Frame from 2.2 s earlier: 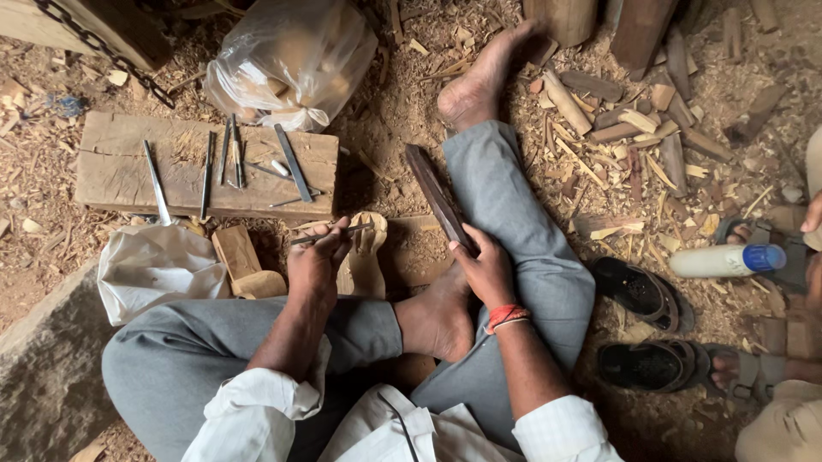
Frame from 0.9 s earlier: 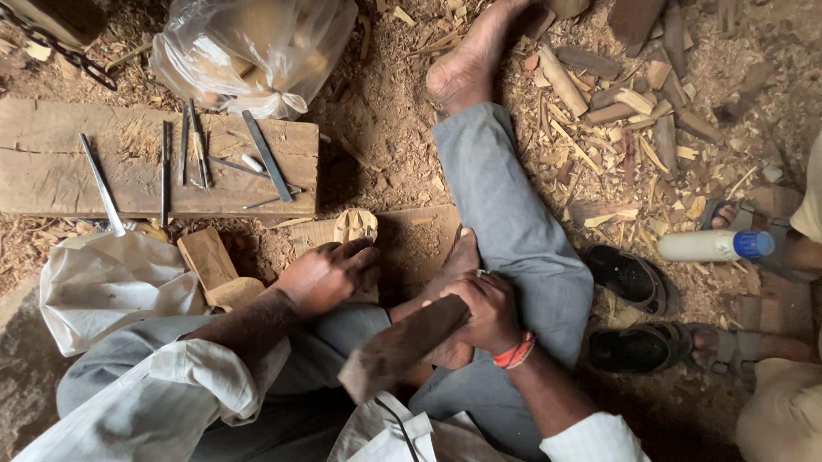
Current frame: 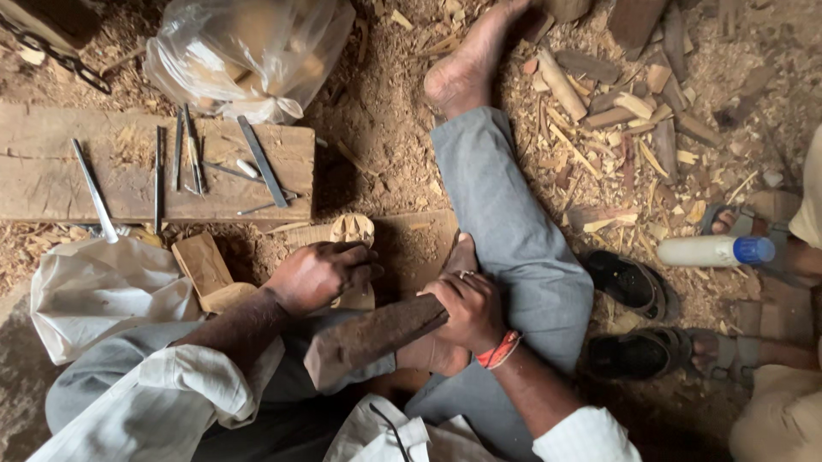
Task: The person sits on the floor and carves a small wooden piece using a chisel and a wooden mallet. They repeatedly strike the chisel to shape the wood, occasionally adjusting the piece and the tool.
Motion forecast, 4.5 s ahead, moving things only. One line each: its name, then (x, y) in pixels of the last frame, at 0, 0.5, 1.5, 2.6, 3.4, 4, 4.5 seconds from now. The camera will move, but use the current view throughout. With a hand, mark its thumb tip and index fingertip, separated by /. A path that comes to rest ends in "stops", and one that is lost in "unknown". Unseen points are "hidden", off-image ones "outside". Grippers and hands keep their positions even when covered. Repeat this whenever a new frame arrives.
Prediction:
dark wooden mallet stick: (385, 334) (382, 325) (386, 323) (386, 302) (387, 299) (384, 301) (397, 327)
right hand: (421, 304)/(429, 295) (430, 303)/(429, 288) (425, 296)/(432, 289) (439, 297)/(439, 285) (434, 293)/(441, 281) (441, 292)/(440, 281) (428, 287)/(440, 287)

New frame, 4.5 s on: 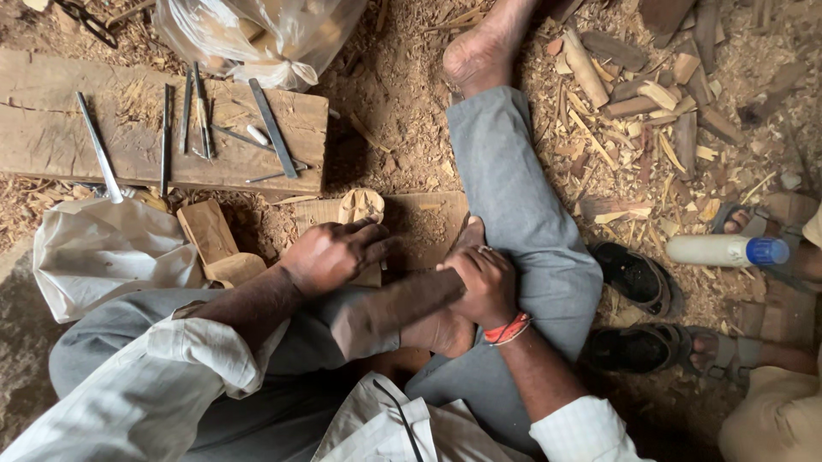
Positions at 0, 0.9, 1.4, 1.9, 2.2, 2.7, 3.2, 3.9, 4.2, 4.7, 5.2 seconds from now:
dark wooden mallet stick: (405, 305) (392, 289) (393, 283) (394, 289) (401, 300) (392, 281) (393, 274) (394, 277) (397, 308) (388, 283) (390, 280)
left hand: (356, 255)/(391, 235) (367, 271)/(392, 245) (364, 265)/(391, 242) (349, 258)/(391, 244) (355, 265)/(390, 249) (346, 263)/(382, 247) (350, 252)/(358, 243) (364, 261)/(392, 239) (361, 252)/(399, 234) (353, 249)/(385, 241) (364, 260)/(395, 240)
right hand: (438, 267)/(451, 268) (446, 276)/(450, 265) (451, 275)/(451, 262) (451, 277)/(446, 264) (441, 267)/(451, 268) (443, 278)/(450, 266) (449, 275)/(450, 263) (445, 270)/(451, 261) (435, 268)/(447, 270) (446, 272)/(445, 262) (446, 275)/(446, 261)

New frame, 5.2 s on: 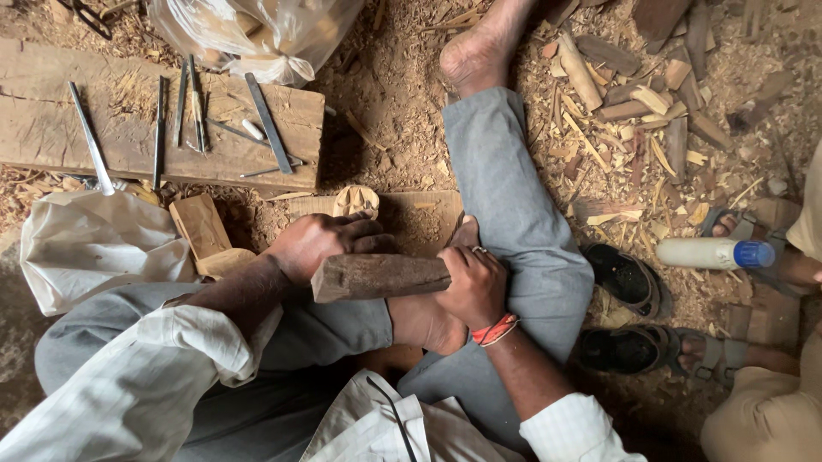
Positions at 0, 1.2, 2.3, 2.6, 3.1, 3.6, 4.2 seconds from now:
dark wooden mallet stick: (387, 276) (393, 295) (468, 199) (440, 199) (440, 207) (446, 208) (449, 199)
thin dark metal chisel: hidden hidden hidden (157, 208) (51, 181) (102, 167) (165, 149)
wide flat metal chisel: (268, 123) (268, 123) (268, 123) (268, 123) (268, 123) (268, 123) (256, 99)
left hand: (360, 255)/(393, 236) (348, 243)/(369, 236) (135, 155)/(180, 142) (126, 195)/(155, 176) (37, 176)/(52, 169) (96, 145)/(75, 130) (246, 113)/(241, 116)
right hand: (443, 271)/(443, 257) (432, 259)/(443, 262) (450, 232)/(466, 192) (438, 243)/(462, 198) (437, 249)/(458, 210) (444, 246)/(463, 210) (444, 234)/(465, 201)

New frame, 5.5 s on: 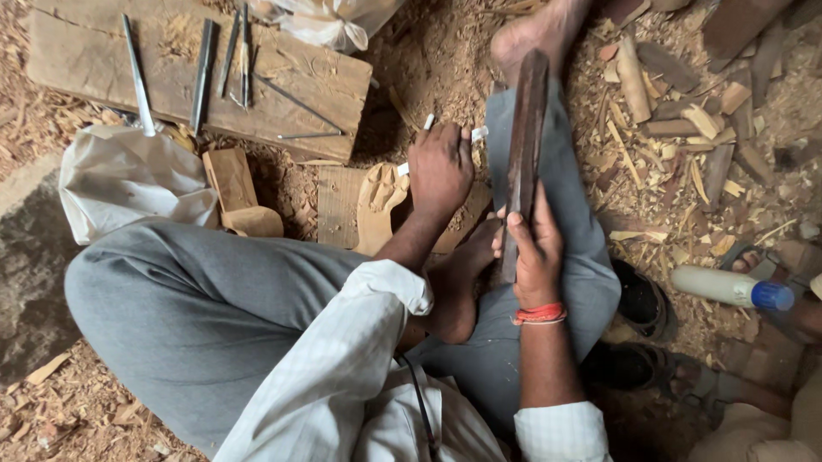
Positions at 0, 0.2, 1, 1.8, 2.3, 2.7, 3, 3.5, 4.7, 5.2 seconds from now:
dark wooden mallet stick: (525, 160) (527, 151) (524, 150) (532, 158) (497, 154) (523, 151) (532, 151) (498, 152) (504, 151) (512, 146)
left hand: (465, 134)/(457, 142) (461, 128)/(454, 139) (464, 135)/(458, 147) (466, 142)/(459, 155) (462, 138)/(454, 152) (468, 157)/(460, 159) (467, 146)/(460, 154) (464, 135)/(459, 146) (458, 122)/(454, 137) (458, 124)/(453, 134)
right hand: (512, 214)/(532, 174) (511, 209)/(534, 169) (501, 206)/(542, 163) (500, 203)/(551, 166) (478, 209)/(516, 165) (499, 203)/(539, 164) (504, 201)/(549, 165) (482, 211)/(517, 168) (494, 206)/(526, 167) (498, 204)/(529, 168)

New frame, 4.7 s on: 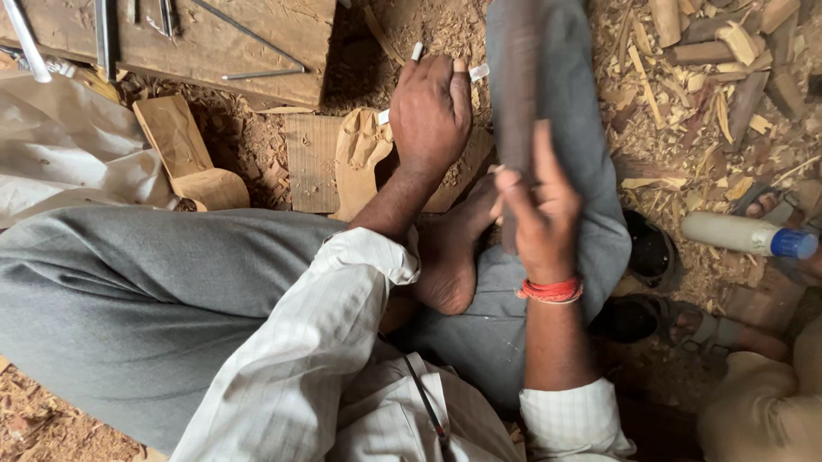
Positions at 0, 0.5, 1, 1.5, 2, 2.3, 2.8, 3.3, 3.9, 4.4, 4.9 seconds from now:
dark wooden mallet stick: (516, 103) (526, 96) (545, 95) (538, 110) (481, 128) (475, 142) (439, 54) (281, 173) (250, 178) (238, 168) (249, 180)
wide flat metal chisel: (434, 95) (432, 98) (441, 112) (444, 119) (351, 136) (296, 146) (320, 144) hidden hidden hidden hidden
left hand: (456, 63)/(450, 82) (456, 66)/(449, 79) (473, 92)/(462, 98) (471, 101)/(464, 109) (446, 140)/(444, 143) (295, 125)/(273, 125) (321, 127)/(315, 139) (330, 136)/(326, 131) (325, 139)/(323, 130) (323, 133)/(321, 122) (332, 136)/(328, 121)
right hand: (504, 175)/(541, 122) (509, 171)/(544, 122) (527, 163)/(550, 117) (511, 181)/(542, 138) (478, 189)/(497, 146) (474, 183)/(474, 148) (476, 207)/(524, 113) (385, 194)/(330, 120) (376, 191)/(307, 113) (369, 196)/(315, 116) (370, 197)/(302, 115)

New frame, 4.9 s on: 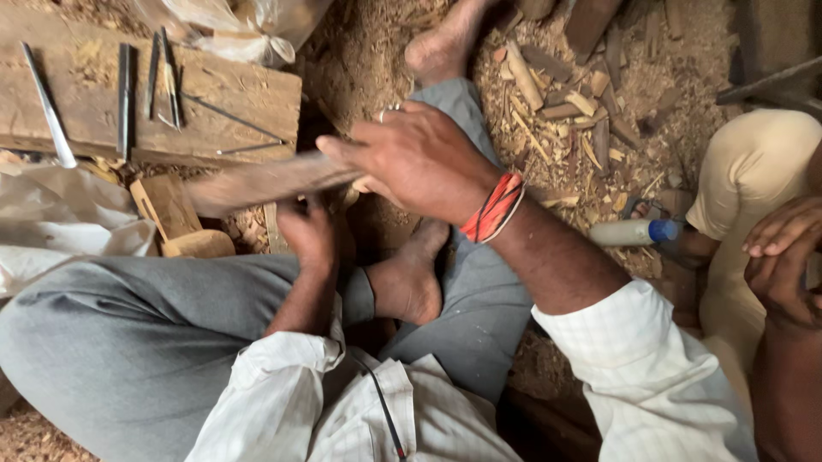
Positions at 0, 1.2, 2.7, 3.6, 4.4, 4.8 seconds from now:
dark wooden mallet stick: (285, 180) (309, 161) (515, 171) (433, 177) (453, 178) (452, 179)
wide flat metal chisel: hidden hidden hidden hidden (310, 156) (308, 175)
left hand: (314, 187)/(309, 177) (311, 183)/(296, 174) (376, 162)/(367, 154) (374, 173)/(375, 167) (318, 151)/(315, 147) (313, 169)/(306, 168)
right hand: (361, 187)/(319, 136) (389, 188)/(355, 128) (515, 237)/(522, 206) (456, 243)/(481, 206) stops

